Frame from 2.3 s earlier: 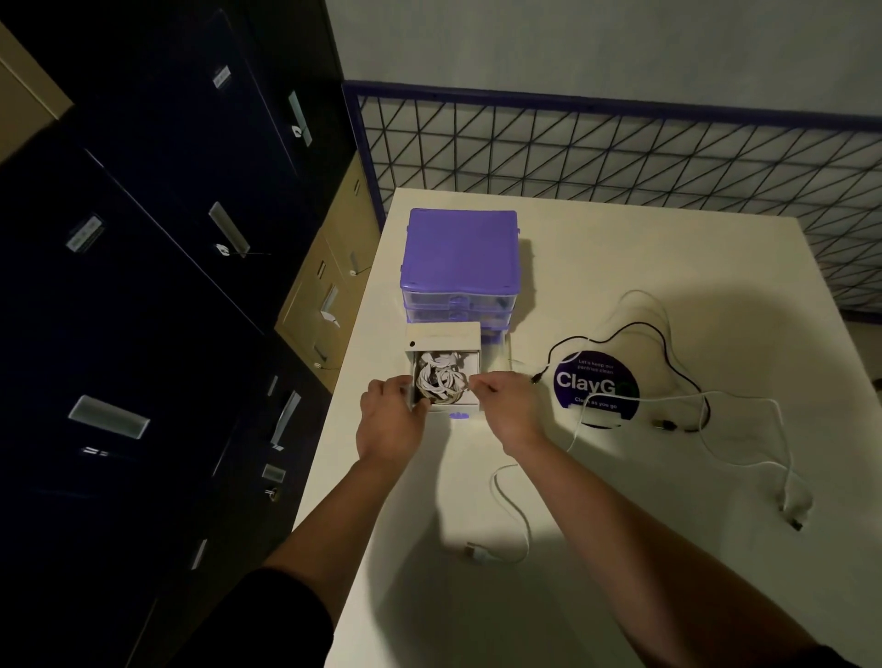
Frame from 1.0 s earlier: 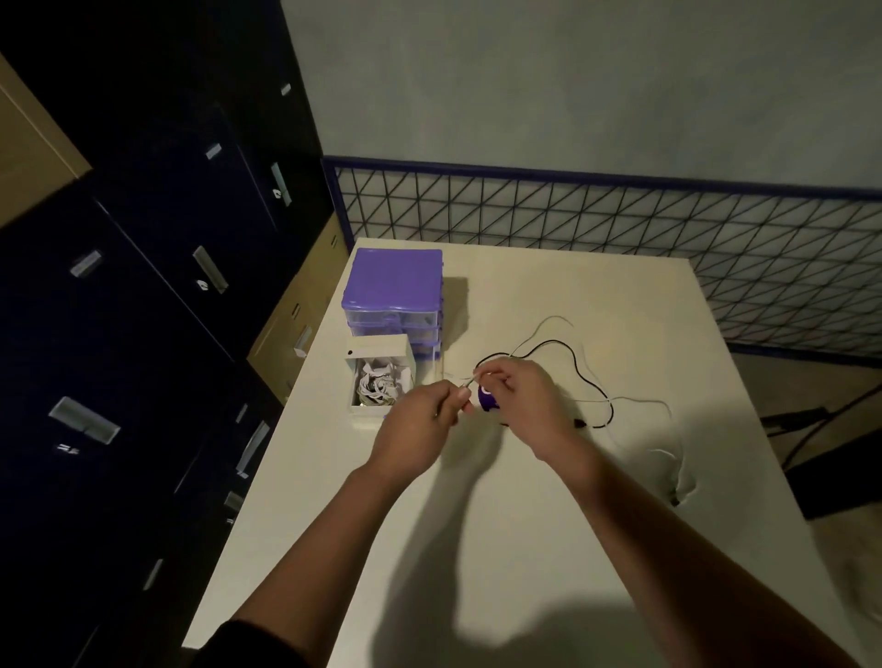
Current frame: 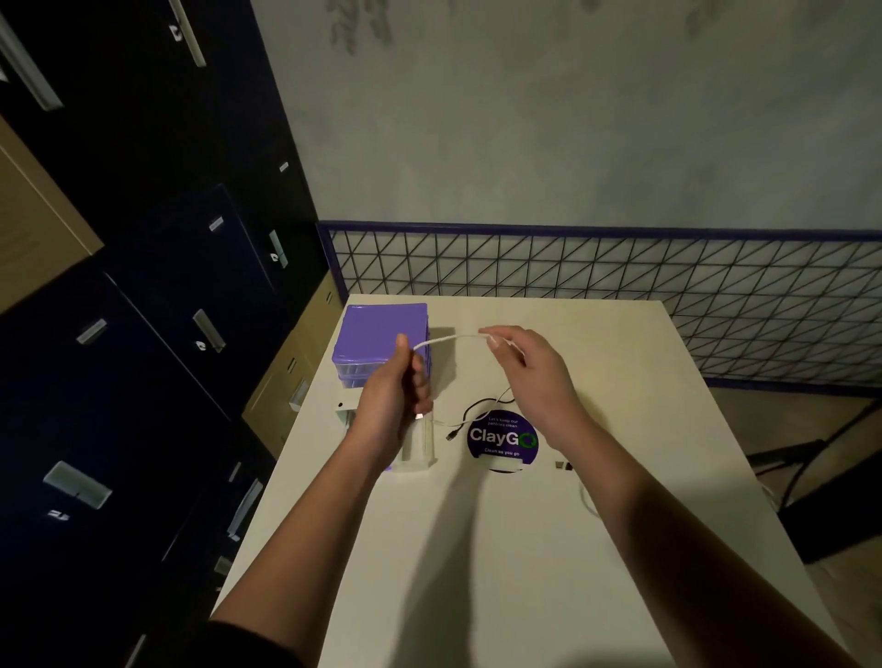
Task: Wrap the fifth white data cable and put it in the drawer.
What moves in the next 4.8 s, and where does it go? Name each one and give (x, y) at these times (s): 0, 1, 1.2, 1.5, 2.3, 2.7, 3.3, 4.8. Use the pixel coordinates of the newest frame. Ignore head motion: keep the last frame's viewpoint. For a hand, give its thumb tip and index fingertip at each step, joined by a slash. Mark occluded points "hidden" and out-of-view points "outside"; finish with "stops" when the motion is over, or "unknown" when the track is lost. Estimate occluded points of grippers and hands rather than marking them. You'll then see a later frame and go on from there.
white data cable: (466, 336) (454, 368) (448, 356) (450, 357) (436, 369) (414, 379) (452, 355) (442, 375)
left hand: (405, 339)/(420, 370) (430, 365)/(452, 376) (418, 361)/(449, 381) (429, 345)/(458, 369) (398, 350)/(426, 349) (382, 336)/(414, 337) (432, 357)/(462, 379) (444, 373)/(456, 375)
right hand: (497, 338)/(483, 332) (438, 349)/(466, 365) (464, 343)/(455, 359) (463, 339)/(461, 355) (456, 381)/(445, 409) (429, 406)/(430, 436) (465, 340)/(462, 356) (455, 405)/(469, 426)

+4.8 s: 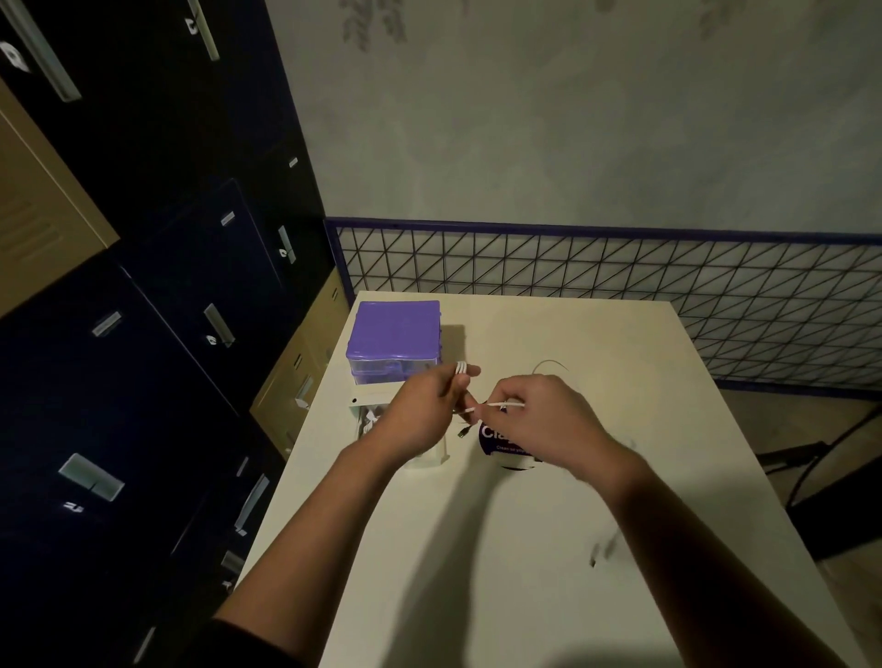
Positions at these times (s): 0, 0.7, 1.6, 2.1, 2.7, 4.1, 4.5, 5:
white data cable: (463, 372) (483, 383) (481, 385) (476, 387) (485, 389) (476, 381) (459, 368) (454, 367)
left hand: (467, 369)/(477, 371) (467, 367)/(476, 393) (453, 364)/(461, 386) (457, 364)/(460, 392) (466, 393)/(485, 375) (458, 374)/(471, 376) (440, 364)/(454, 372) (436, 365)/(449, 364)
right hand: (479, 401)/(492, 422) (494, 376)/(475, 365) (502, 382)/(478, 367) (483, 385)/(476, 395) (499, 378)/(489, 386) (496, 368)/(485, 373) (490, 406)/(476, 418) (527, 423)/(515, 433)

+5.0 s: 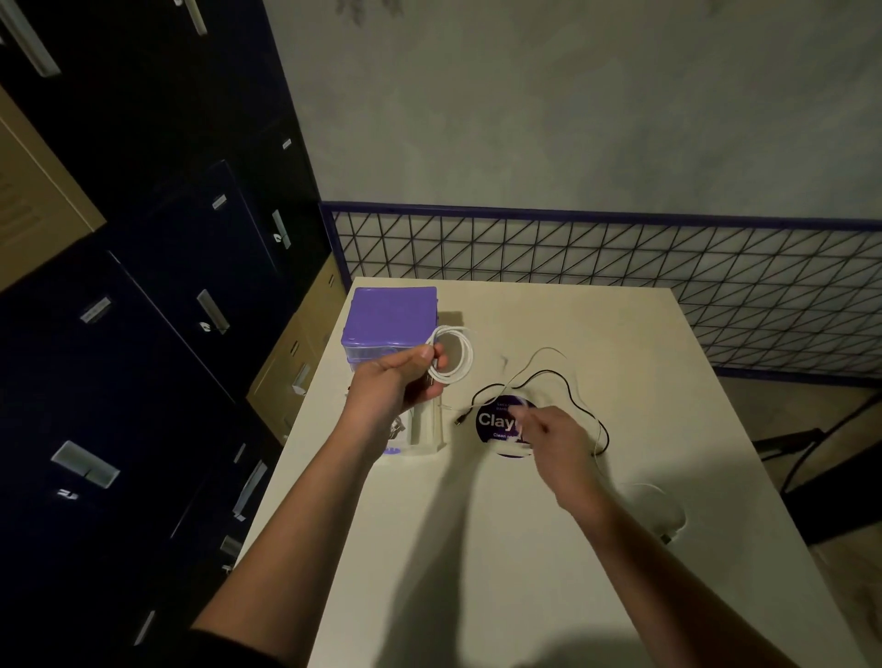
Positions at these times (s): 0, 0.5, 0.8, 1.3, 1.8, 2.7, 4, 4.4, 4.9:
white data cable: (451, 354) (482, 376) (481, 375) (478, 368) (437, 328) (455, 336) (466, 353) (457, 387) (446, 372)
left hand: (432, 353)/(445, 352) (460, 369)/(471, 368) (463, 368)/(473, 367) (457, 357)/(466, 355) (417, 327)/(429, 325) (433, 329)/(446, 327) (458, 359)/(459, 372) (454, 363)/(459, 359) (436, 357)/(443, 349)
right hand: (524, 411)/(512, 421) (542, 349)/(529, 346) (507, 359)/(482, 365) (463, 398)/(459, 367) (496, 453)/(488, 441) (460, 386)/(467, 394) (493, 350)/(481, 370) (475, 373)/(474, 392) (495, 367)/(483, 362)

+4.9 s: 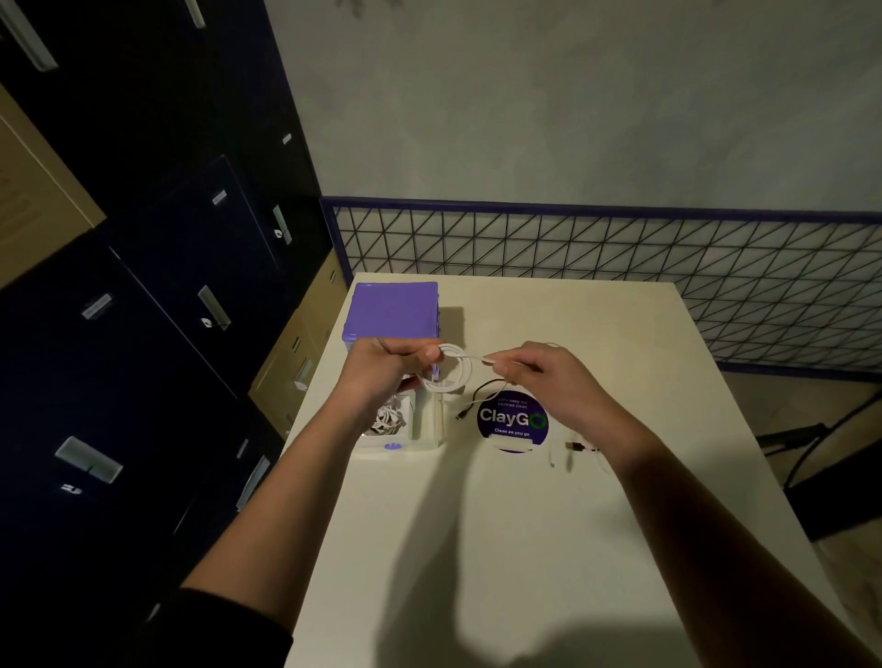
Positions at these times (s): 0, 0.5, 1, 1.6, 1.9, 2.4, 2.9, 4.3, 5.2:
white data cable: (446, 368) (441, 359) (467, 366) (462, 358) (444, 351) (432, 348) (448, 349) (466, 365) (454, 377)
left hand: (436, 352)/(443, 345) (425, 345)/(430, 337) (451, 350)/(455, 340) (442, 343)/(444, 333) (422, 337)/(422, 331) (412, 333)/(410, 323) (426, 342)/(429, 327) (448, 345)/(467, 366) (449, 348)/(459, 361)
right hand: (496, 362)/(483, 357) (512, 428)/(499, 439) (478, 363)/(468, 367) (457, 378)/(461, 367) (452, 433)/(464, 426) (488, 459)/(500, 458) (435, 389)/(450, 393) (488, 358)/(484, 359) (522, 374)/(506, 356)

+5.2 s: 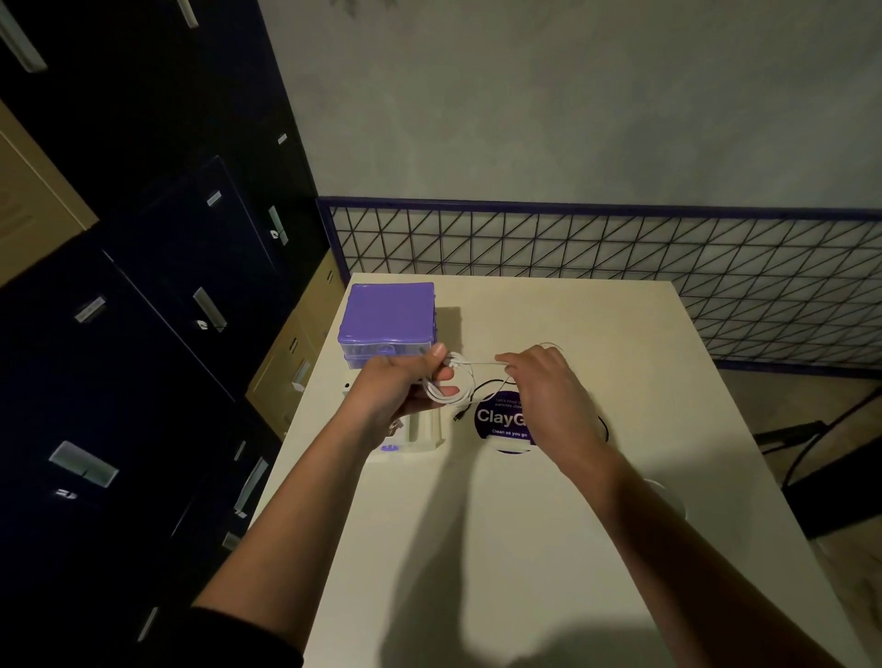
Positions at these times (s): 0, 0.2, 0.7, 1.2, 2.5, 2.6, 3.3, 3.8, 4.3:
white data cable: (449, 379) (450, 379) (471, 385) (468, 378) (470, 380) (469, 381) (453, 371) (466, 360) (459, 353)
left hand: (443, 351)/(454, 363) (445, 352)/(453, 364) (463, 362)/(468, 374) (451, 350)/(460, 370) (455, 356)/(458, 354) (454, 361)/(461, 354) (453, 348)/(455, 360) (448, 345)/(458, 355) (439, 344)/(451, 347)
right hand: (518, 376)/(502, 358) (524, 374)/(510, 367) (504, 355)/(488, 343) (477, 379)/(459, 368) (470, 385)/(474, 405) (475, 385)/(480, 406) (485, 374)/(498, 393) (498, 356)/(508, 376) (489, 373)/(482, 375)

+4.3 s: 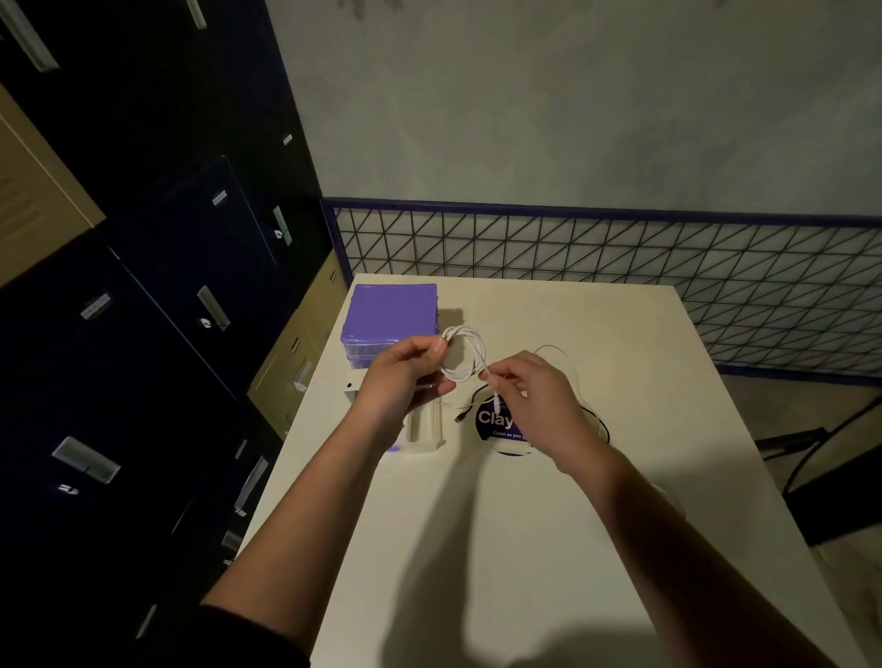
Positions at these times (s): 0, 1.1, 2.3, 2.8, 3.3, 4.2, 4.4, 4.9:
white data cable: (462, 354) (473, 362) (463, 378) (456, 370) (451, 373) (400, 419) (390, 423) (378, 412)
left hand: (442, 345)/(454, 348) (454, 357)/(457, 358) (450, 348)/(460, 375) (447, 347)/(461, 358) (441, 343)/(447, 363) (388, 409)/(400, 418) (368, 415)/(384, 431) (359, 426)/(343, 413)
right hand: (491, 375)/(484, 376) (490, 369)/(470, 365) (476, 387)/(466, 361) (467, 375)/(473, 369) (464, 376)/(468, 371) (415, 422)/(415, 422) (404, 420)/(404, 420) (395, 408)/(398, 407)

